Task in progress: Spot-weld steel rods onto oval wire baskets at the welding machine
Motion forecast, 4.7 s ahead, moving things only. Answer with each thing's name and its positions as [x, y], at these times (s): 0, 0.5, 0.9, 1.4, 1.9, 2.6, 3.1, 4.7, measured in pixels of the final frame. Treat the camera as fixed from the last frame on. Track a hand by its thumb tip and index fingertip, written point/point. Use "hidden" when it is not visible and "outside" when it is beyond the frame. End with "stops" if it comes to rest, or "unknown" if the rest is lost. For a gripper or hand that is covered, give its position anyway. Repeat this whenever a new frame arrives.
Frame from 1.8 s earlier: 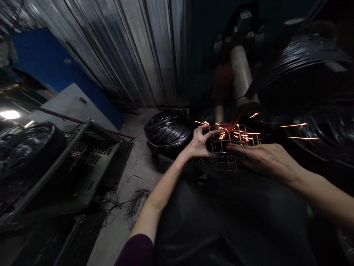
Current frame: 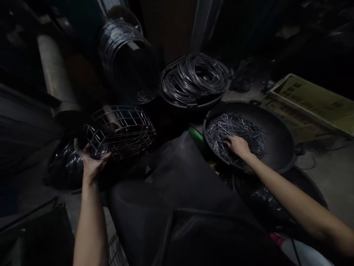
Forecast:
oval wire basket: [121, 133] [120, 135] [124, 156] [131, 155] [129, 151] [123, 152] [122, 149] [118, 157]
short steel rod: hidden hidden hidden [130, 161] [119, 164] [117, 153] hidden hidden
left hand: [116, 155]/[77, 136] [112, 156]/[74, 141] [124, 174]/[92, 152] [135, 171]/[117, 151] [137, 169]/[119, 147] [130, 164]/[113, 142] [124, 154]/[106, 134] [116, 173]/[84, 156]

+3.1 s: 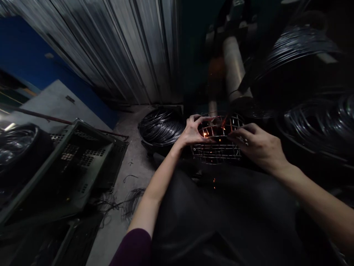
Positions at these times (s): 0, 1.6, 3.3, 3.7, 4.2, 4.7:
oval wire basket: [217, 139] [212, 143] [217, 143] [212, 134] [216, 130] [207, 125]
left hand: [214, 144]/[211, 119] [200, 153]/[187, 125] [213, 147]/[213, 125] [211, 136]/[210, 115] [197, 134]/[186, 109] [194, 142]/[187, 113]
right hand: [230, 135]/[229, 132] [256, 174]/[249, 157] [232, 143]/[221, 138] [229, 129]/[231, 129] unknown

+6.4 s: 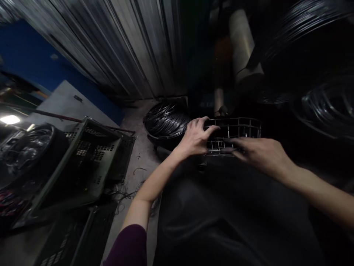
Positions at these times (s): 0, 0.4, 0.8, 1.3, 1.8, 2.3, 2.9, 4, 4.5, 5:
oval wire basket: [231, 137] [235, 135] [235, 129] [229, 132] [227, 126] [224, 119] [219, 129] [231, 134] [230, 134] [225, 129]
short steel rod: hidden [224, 140] [226, 133] hidden hidden hidden hidden hidden hidden hidden
short steel rod: hidden hidden hidden hidden hidden hidden [260, 150] [224, 139] hidden hidden
left hand: [211, 148]/[216, 127] [215, 149]/[219, 126] [216, 143]/[221, 118] [215, 143]/[220, 117] [214, 132]/[217, 106] [212, 125]/[210, 94] [201, 137]/[190, 108] [218, 146]/[219, 122] [219, 142]/[219, 116] [218, 131]/[216, 108]

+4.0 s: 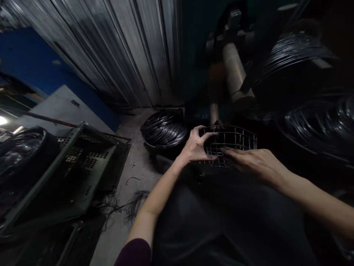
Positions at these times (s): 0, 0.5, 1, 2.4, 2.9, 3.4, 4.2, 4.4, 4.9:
oval wire basket: [228, 146] [227, 147] [223, 141] [209, 129] [213, 138] [217, 147] [228, 154] [223, 152] [222, 146]
left hand: [216, 158]/[216, 135] [217, 153]/[216, 130] [216, 143]/[214, 122] [199, 140]/[183, 118] unknown
right hand: [234, 156]/[220, 149] [233, 150]/[221, 145] [231, 140]/[229, 137] [327, 223]/[340, 223] [333, 224]/[344, 225] outside [228, 163]/[224, 153] [234, 163]/[219, 155] [236, 152]/[227, 152]

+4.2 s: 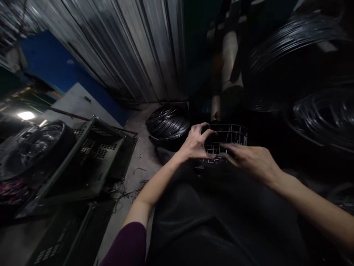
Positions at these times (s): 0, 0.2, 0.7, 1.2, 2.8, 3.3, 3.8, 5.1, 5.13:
oval wire basket: [222, 143] [217, 142] [217, 136] [216, 137] [216, 126] [211, 134] [211, 143] [215, 140] [215, 140]
short steel rod: hidden hidden hidden hidden hidden [235, 156] [216, 149] [218, 144] [218, 144]
left hand: [216, 158]/[215, 136] [212, 154]/[211, 133] [215, 147]/[216, 127] [214, 144]/[213, 122] [197, 132]/[187, 111] [200, 141]/[192, 118] [212, 154]/[211, 132] [216, 153]/[216, 129] [216, 153]/[216, 129]
right hand: [221, 151]/[219, 143] [227, 152]/[215, 145] [229, 141]/[222, 141] [227, 141]/[220, 138] unknown

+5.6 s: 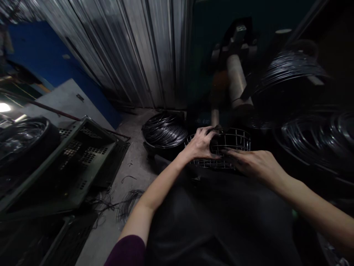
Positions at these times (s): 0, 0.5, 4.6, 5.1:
left hand: [217, 159]/[218, 137] [217, 155]/[218, 134] [132, 216]/[131, 214] unknown

